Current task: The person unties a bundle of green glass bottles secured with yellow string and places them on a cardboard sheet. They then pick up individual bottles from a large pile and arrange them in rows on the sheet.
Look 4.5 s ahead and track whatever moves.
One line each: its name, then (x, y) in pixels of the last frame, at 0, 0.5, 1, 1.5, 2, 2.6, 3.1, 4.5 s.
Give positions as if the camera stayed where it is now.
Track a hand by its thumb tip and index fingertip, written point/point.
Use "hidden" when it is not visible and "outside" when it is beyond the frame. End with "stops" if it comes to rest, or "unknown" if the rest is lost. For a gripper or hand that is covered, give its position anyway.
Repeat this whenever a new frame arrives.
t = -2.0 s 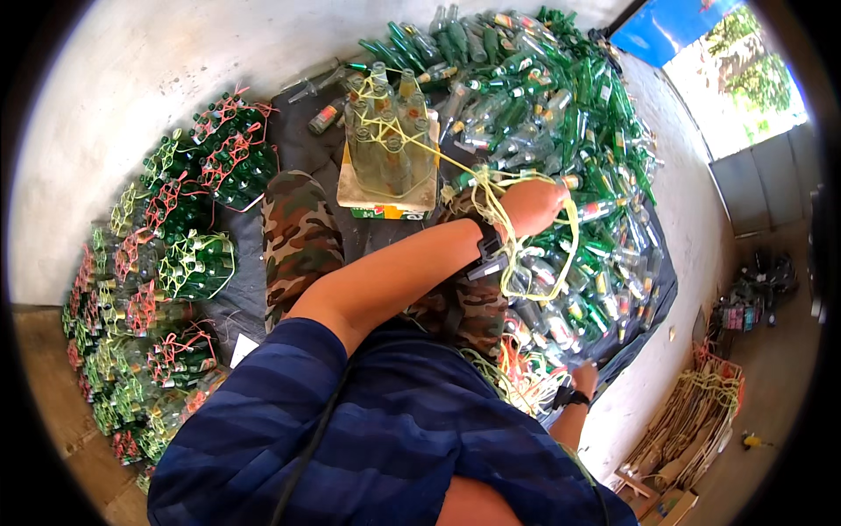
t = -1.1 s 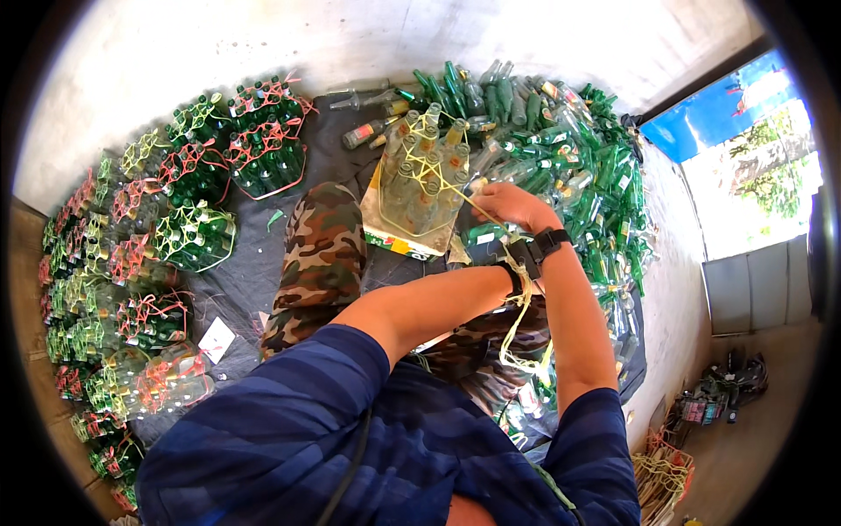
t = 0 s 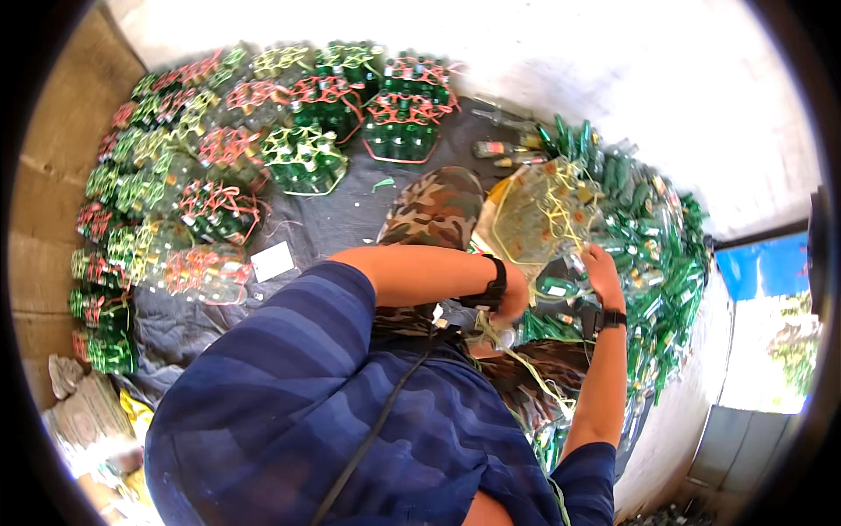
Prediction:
yellow tying string: (502, 322) (527, 295) (538, 292) (543, 294) (553, 292) (546, 275) (543, 290) (498, 295)
left hand: (494, 317)/(497, 314) (573, 250)/(581, 241) (564, 256)/(562, 242) (563, 246)/(562, 241) (565, 248)/(556, 246) (562, 252)/(552, 250) (561, 252)/(554, 247) (539, 226)/(540, 201)
right hand: (585, 255)/(583, 257) (594, 267)/(593, 271) (583, 259)/(581, 261) (581, 263)/(579, 268) (587, 258)/(588, 265) (588, 237)/(594, 243) (587, 243)/(586, 246) (592, 241)/(595, 225)

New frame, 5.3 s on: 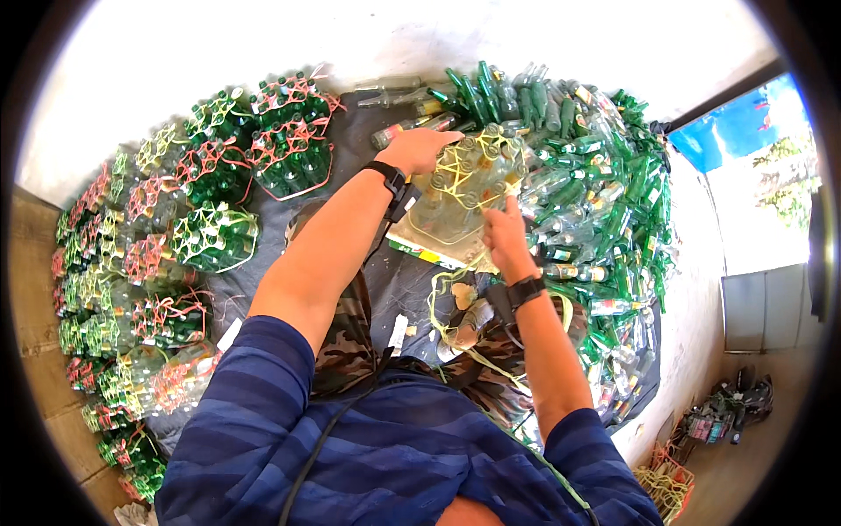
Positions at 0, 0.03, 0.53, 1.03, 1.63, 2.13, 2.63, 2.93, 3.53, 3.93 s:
bundle of clear glass bottles: (467, 181) (466, 183) (479, 176) (485, 170) (484, 169) (484, 170) (483, 176) (476, 177) stops
yellow tying string: (443, 283) (443, 283) (443, 283) (458, 278) (464, 327) (458, 309) (465, 305) (467, 276) stops
left hand: (432, 160)/(459, 136) (431, 157)/(459, 135) (467, 180)/(466, 174) (467, 199)/(464, 197) (466, 203)/(458, 198) (465, 189)/(458, 188) (456, 172)/(452, 172) (450, 168)/(445, 164) (455, 146)/(454, 145) (462, 150)/(461, 148)
right hand: (485, 210)/(497, 192) (482, 212)/(495, 195) (467, 209)/(483, 197) (464, 199)/(476, 193) (470, 199)/(488, 196) (474, 197)/(488, 196) (481, 197)/(490, 199) (491, 199)/(491, 204) (480, 200)/(481, 207) (481, 203)/(478, 209)

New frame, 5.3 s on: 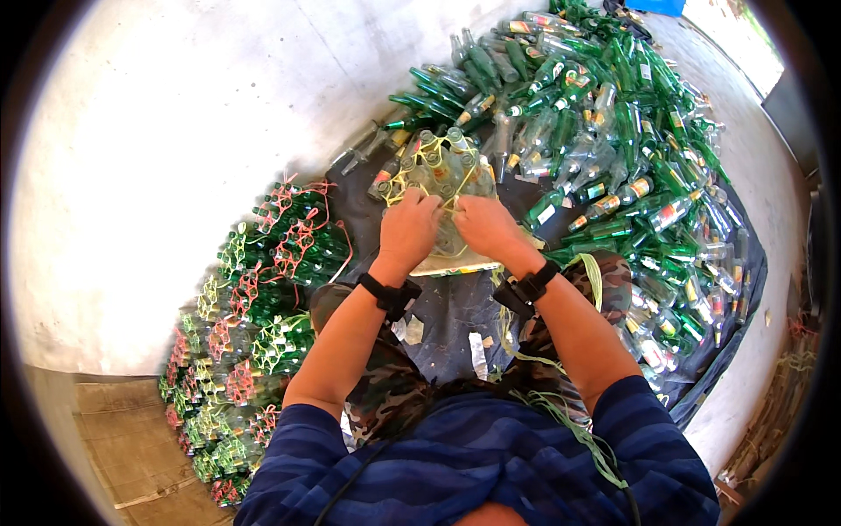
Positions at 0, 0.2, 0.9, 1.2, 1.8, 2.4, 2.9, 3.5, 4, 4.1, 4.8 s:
bundle of clear glass bottles: (440, 178) (440, 178) (440, 178) (440, 178) (440, 178) (440, 178) (436, 199) (439, 207) (431, 207) (430, 204) (428, 190)
yellow tying string: (499, 287) (495, 286) (477, 281) (483, 288) (492, 284) (478, 290) (477, 297) (477, 297) (477, 297) (477, 297) (490, 332)
left hand: (440, 214)/(437, 202) (441, 212)/(442, 203) (434, 216)/(433, 211) (436, 210)/(427, 205) (439, 208)/(437, 197) (442, 215)/(436, 194) (431, 225)/(378, 199) (425, 214)/(391, 203) (394, 222)/(384, 211) (401, 214)/(396, 203) (430, 216)/(432, 210)
right hand: (461, 212)/(465, 216) (460, 211)/(464, 214) (455, 201)/(460, 213) (449, 180)/(457, 184) (465, 187)/(473, 182) (471, 192)/(485, 169) (468, 191)/(474, 176) (465, 203)/(473, 187) (454, 212)/(466, 198) (451, 212)/(463, 196) (448, 219)/(459, 201)

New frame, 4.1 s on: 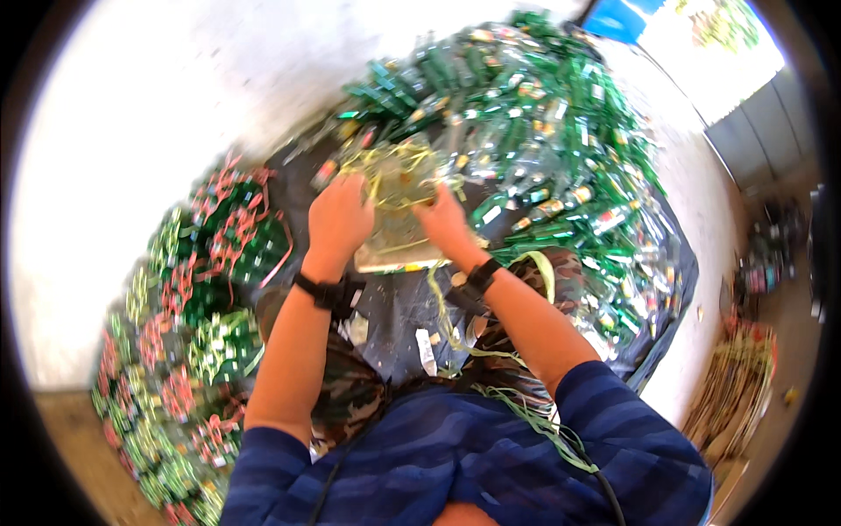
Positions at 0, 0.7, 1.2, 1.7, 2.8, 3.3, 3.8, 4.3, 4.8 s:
bundle of clear glass bottles: (397, 195) (398, 180) (406, 179) (410, 174) (414, 186) stops
yellow tying string: (434, 283) (451, 326) (458, 328) (462, 330) (457, 276) (451, 278) (449, 279) (410, 202) (410, 204)
left hand: (370, 203)/(365, 190) (396, 207)/(397, 202) (398, 214)/(400, 216) (406, 199)/(403, 200) (381, 181)/(379, 179) (386, 167)/(385, 162) (396, 145)/(395, 142) (405, 150)/(401, 145) (409, 155)/(406, 149)
right hand: (417, 205)/(428, 190) (411, 211)/(422, 195) (416, 213)/(425, 199) (424, 213)/(431, 193) (435, 211)/(429, 207) (431, 218)/(425, 212) (422, 223)/(413, 219) (418, 223)/(420, 227) (418, 229)/(419, 230)

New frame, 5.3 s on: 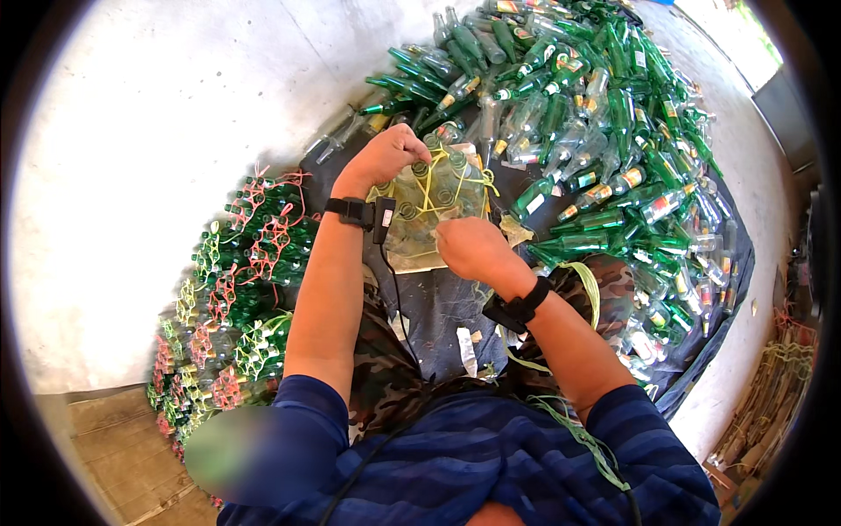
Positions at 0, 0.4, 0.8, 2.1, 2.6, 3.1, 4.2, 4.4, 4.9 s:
yellow tying string: (431, 208) (432, 210) (496, 301) (457, 306) (454, 308) (466, 306) (498, 261) (489, 270) (486, 280)
left hand: (422, 160)/(428, 160) (415, 162)/(427, 161) (425, 209)/(434, 189) (426, 213)/(430, 208) (423, 210)/(423, 203) (429, 204)/(434, 196) (436, 192)/(434, 192) (438, 191)/(436, 191) (446, 190)/(447, 189)
right hand: (447, 243)/(451, 246) (445, 248)/(452, 251) (452, 239)/(451, 240) (436, 197)/(430, 189) (436, 207)/(427, 197) (459, 198)/(449, 190) (513, 180)/(512, 171) (500, 174)/(503, 159) (477, 176)/(483, 157)

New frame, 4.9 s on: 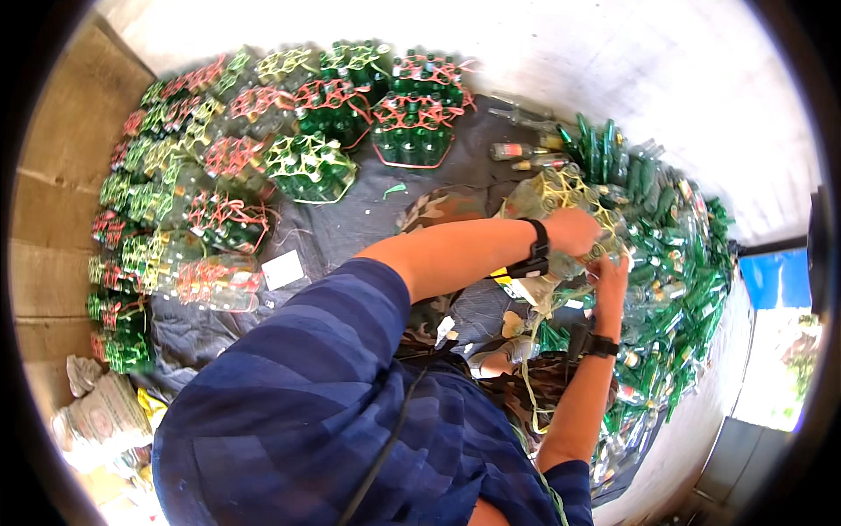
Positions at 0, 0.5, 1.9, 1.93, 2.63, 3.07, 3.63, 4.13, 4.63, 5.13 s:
bundle of clear glass bottles: (562, 217) (562, 217) (562, 217) (562, 217) (563, 220) (565, 221) (578, 222) (573, 219) (579, 224) (578, 232)
yellow tying string: (541, 313) (547, 330) (550, 320) (550, 319) (541, 341) (541, 341) (526, 368) (513, 367) (533, 345) (568, 324)
left hand: (584, 241)/(581, 240) (588, 247)/(589, 245) (582, 238)/(582, 235) (582, 238)/(582, 234) (542, 217)/(527, 172) (541, 196)/(551, 167) (577, 257)/(573, 250) (563, 249)/(560, 243) (574, 246)/(569, 241) (568, 221)/(567, 223)
right hand: (604, 256)/(611, 250) (619, 260)/(621, 246) (589, 253)/(596, 238) (589, 252)/(595, 238) (587, 243)/(597, 234) (571, 259)/(586, 251) (569, 256)/(577, 255) (566, 255)/(575, 255) (570, 256)/(575, 253) (591, 268)/(592, 263)

